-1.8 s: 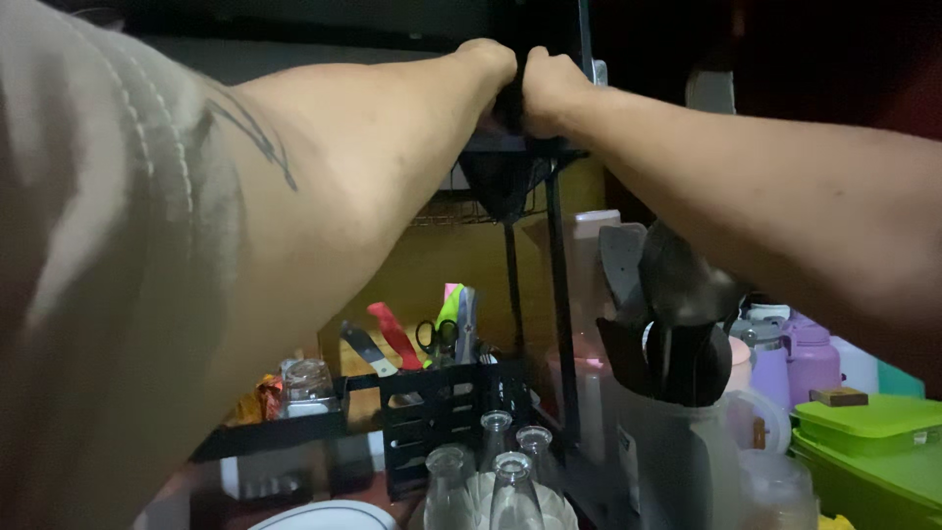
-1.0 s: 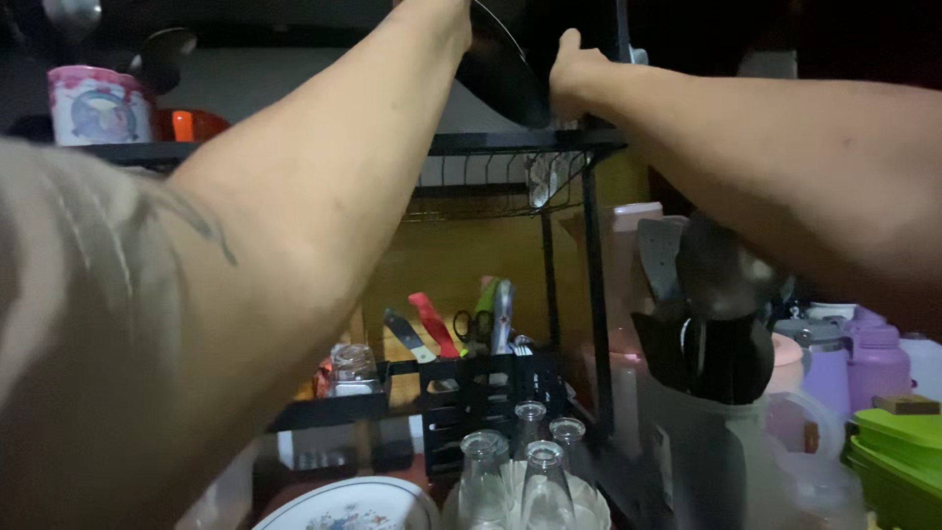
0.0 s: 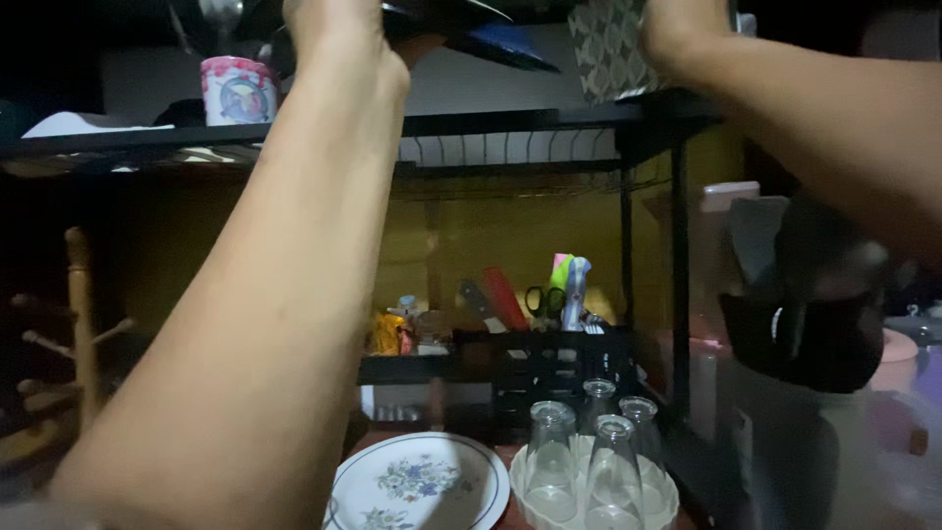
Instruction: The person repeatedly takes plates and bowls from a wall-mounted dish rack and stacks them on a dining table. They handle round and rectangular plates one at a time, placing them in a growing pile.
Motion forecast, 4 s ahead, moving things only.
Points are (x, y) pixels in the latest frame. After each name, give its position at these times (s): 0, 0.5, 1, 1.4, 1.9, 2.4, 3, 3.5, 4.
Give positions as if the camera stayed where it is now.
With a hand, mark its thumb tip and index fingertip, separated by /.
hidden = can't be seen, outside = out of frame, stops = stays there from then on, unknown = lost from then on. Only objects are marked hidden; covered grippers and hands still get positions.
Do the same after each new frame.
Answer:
black and blue round plate: (459, 86) (356, 120) (118, 226) outside outside outside hidden hidden hidden
patterned rectangular plate: (618, 52) (607, 51) (509, 133) (336, 216) (294, 254) (261, 258) outside hidden hidden
right hand: (659, 34)/(661, 31) (656, 36)/(670, 42) (531, 148)/(547, 148) (381, 278)/(393, 274) (364, 281)/(396, 253) (353, 290)/(395, 248) (45, 389)/(128, 297) unknown

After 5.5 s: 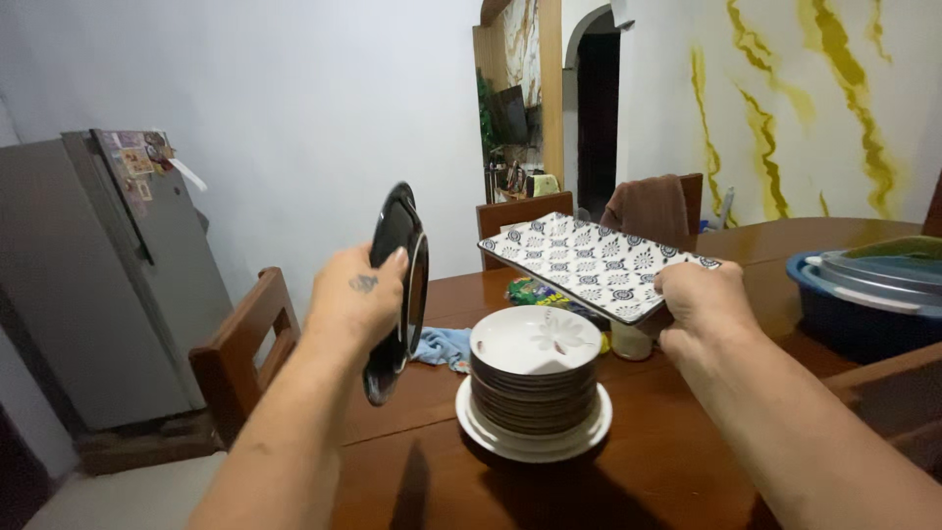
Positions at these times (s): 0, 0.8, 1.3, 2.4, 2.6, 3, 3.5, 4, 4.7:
black and blue round plate: (397, 291) (355, 376) (381, 404) (379, 420) (376, 419) (377, 418) (385, 422) (381, 425) (374, 420)
patterned rectangular plate: (592, 265) (481, 285) (421, 322) (397, 413) (400, 420) (394, 424) (385, 427) (377, 421) (379, 406)
left hand: (403, 253)/(394, 267) (358, 409)/(372, 389) (380, 450)/(389, 445) (406, 492)/(414, 448) (395, 502)/(409, 446) (365, 498)/(359, 448) (349, 486)/(357, 459) (346, 465)/(341, 445) (357, 437)/(349, 430)
right hand: (659, 275)/(667, 255) (527, 296)/(538, 282) (465, 336)/(478, 319) (427, 431)/(462, 421) (429, 439)/(465, 428) (436, 438)/(455, 427) (435, 441)/(437, 447) (422, 443)/(427, 447) (419, 433)/(438, 443)

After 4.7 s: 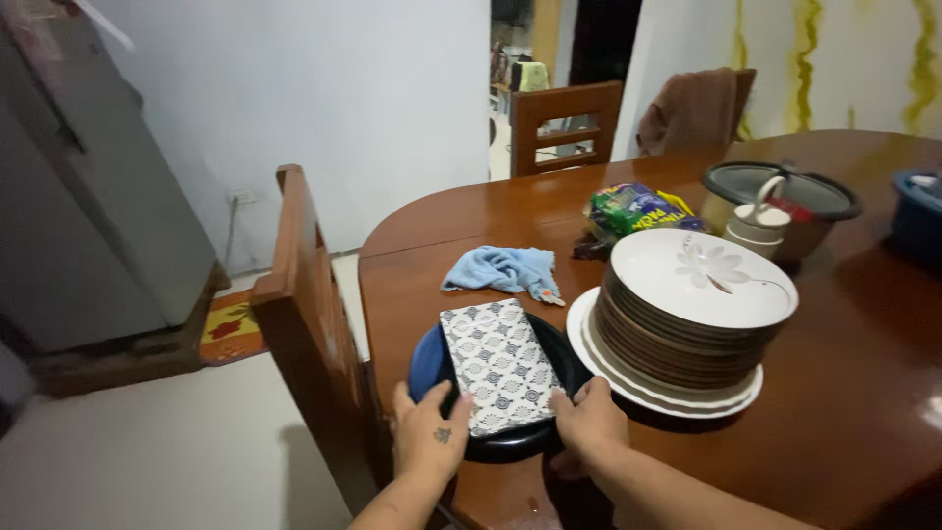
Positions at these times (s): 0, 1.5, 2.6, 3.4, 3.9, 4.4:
left hand: (468, 397)/(445, 384) outside unknown
right hand: (554, 393)/(577, 404) outside unknown

